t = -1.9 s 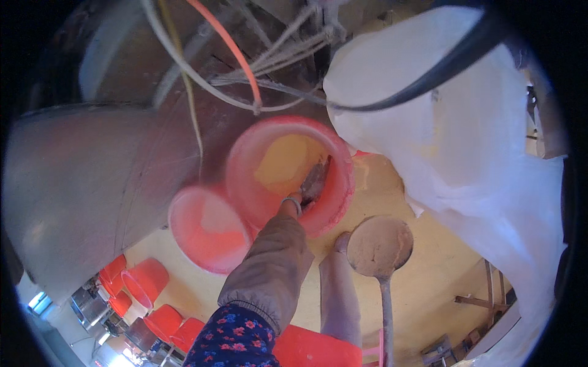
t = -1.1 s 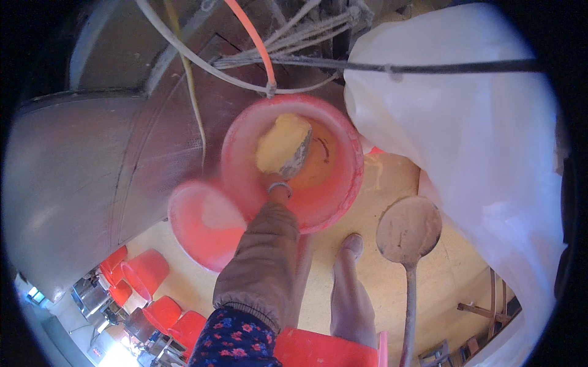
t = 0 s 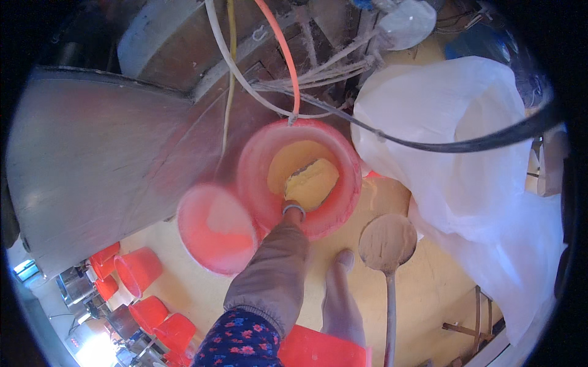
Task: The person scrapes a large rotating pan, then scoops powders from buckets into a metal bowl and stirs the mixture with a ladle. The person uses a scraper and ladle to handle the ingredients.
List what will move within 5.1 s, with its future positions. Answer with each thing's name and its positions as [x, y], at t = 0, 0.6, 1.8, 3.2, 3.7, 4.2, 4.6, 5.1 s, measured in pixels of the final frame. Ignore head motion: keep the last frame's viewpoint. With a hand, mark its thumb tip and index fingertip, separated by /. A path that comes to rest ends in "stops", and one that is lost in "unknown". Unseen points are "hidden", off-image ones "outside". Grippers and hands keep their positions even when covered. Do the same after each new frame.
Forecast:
metal scoop: [311, 184] [304, 169] [264, 216] outside outside outside outside outside
long-handled metal ladle: [390, 294] [396, 288] [439, 330] outside outside outside outside outside
left hand: [295, 200]/[296, 196] [296, 189]/[295, 186] [249, 261]/[253, 250] outside outside outside outside outside

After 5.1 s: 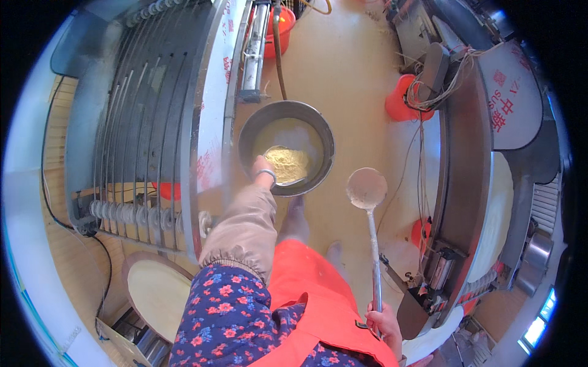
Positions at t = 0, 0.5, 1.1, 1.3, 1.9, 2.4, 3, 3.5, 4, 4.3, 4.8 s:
metal scoop: [285, 165] [268, 121] [280, 137] [273, 139] [397, 248] outside outside outside outside stops
long-handled metal ladle: [373, 234] [368, 228] [373, 240] [374, 247] [407, 347] outside outside outside outside outside outside
left hand: [260, 160]/[262, 163] [261, 126]/[257, 121] [268, 139]/[266, 133] [263, 137]/[258, 133] [353, 237]/[371, 212] [406, 364]/[412, 361] outside outside outside stops
right hand: [368, 314]/[371, 313] [363, 306]/[366, 304] [359, 316]/[361, 314] [357, 321]/[358, 320] outside outside outside outside outside outside outside

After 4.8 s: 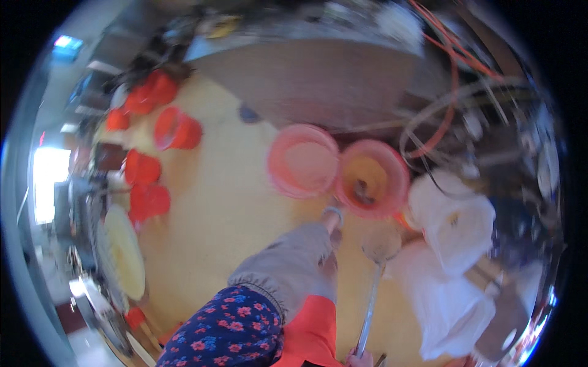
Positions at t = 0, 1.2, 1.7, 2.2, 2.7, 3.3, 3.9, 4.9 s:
long-handled metal ladle: [375, 283] [160, 353] [137, 349] [113, 331] [100, 313] [101, 296] [109, 290] [106, 285]
left hand: [344, 205]/[340, 202] [184, 356]/[184, 352] [171, 362]/[172, 360] [137, 342]/[138, 340] [103, 311]/[103, 310] [103, 293]/[105, 293] [112, 287]/[114, 287] [109, 283]/[111, 284]
right hand: [352, 354]/[352, 354] [167, 352]/[168, 349] [139, 347]/[140, 345] [119, 334]/[120, 333] [102, 315]/[103, 315] [98, 297]/[100, 298] [104, 289]/[103, 289] [102, 286]/[102, 287]

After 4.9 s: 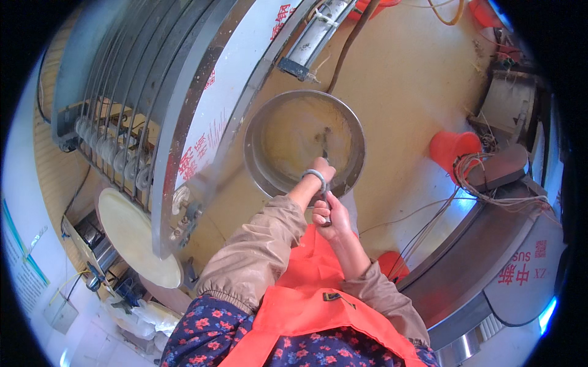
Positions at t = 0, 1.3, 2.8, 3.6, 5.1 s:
long-handled metal ladle: [324, 165] [311, 180] [309, 182] [308, 182] [324, 155]
left hand: [330, 172]/[324, 172] [317, 184]/[312, 185] [317, 188]/[312, 189] [318, 190]/[311, 190] [328, 160]/[322, 159]
right hand: [329, 194]/[325, 200] [325, 203]/[324, 210] [321, 202]/[317, 205] [321, 200]/[317, 204] [326, 177]/[321, 181]

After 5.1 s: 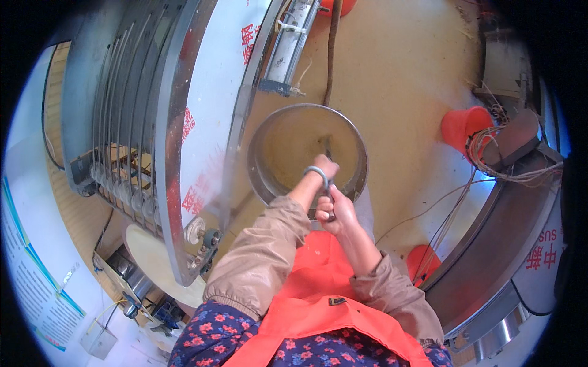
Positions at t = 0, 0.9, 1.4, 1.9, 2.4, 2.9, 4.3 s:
long-handled metal ladle: [328, 165] [294, 178] [306, 170] [307, 173] [307, 175] [305, 175] [324, 194]
left hand: [334, 168]/[329, 169] [303, 182]/[299, 182] [312, 172]/[309, 173] [316, 176]/[311, 177] [315, 177]/[311, 179] [313, 178]/[308, 180] [331, 197]/[324, 199]
right hand: [332, 188]/[327, 193] [311, 202]/[308, 208] [317, 192]/[315, 199] [320, 196]/[317, 202] [322, 199]/[319, 205] [319, 200]/[316, 207] [335, 211]/[330, 215]

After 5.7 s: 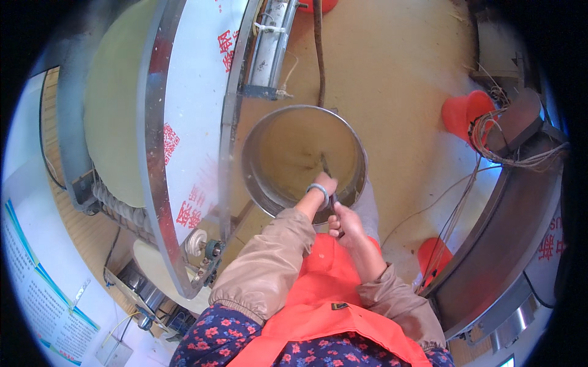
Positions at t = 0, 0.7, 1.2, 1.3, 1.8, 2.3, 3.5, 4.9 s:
long-handled metal ladle: [327, 177] [328, 188] [292, 188] [310, 196] [285, 174] [337, 179] [338, 193] [333, 176]
left hand: [333, 181]/[328, 183] [335, 193]/[329, 193] [302, 198]/[299, 199] [319, 206]/[315, 206] [293, 176]/[288, 180] [346, 187]/[344, 190] [343, 205]/[340, 205] [340, 185]/[331, 179]
right hand: [337, 203]/[334, 209] [334, 211]/[329, 216] [307, 218]/[304, 225] [323, 224]/[320, 230] [298, 202]/[291, 210] [338, 209]/[333, 215] [346, 230]/[340, 237] [339, 208]/[336, 215]

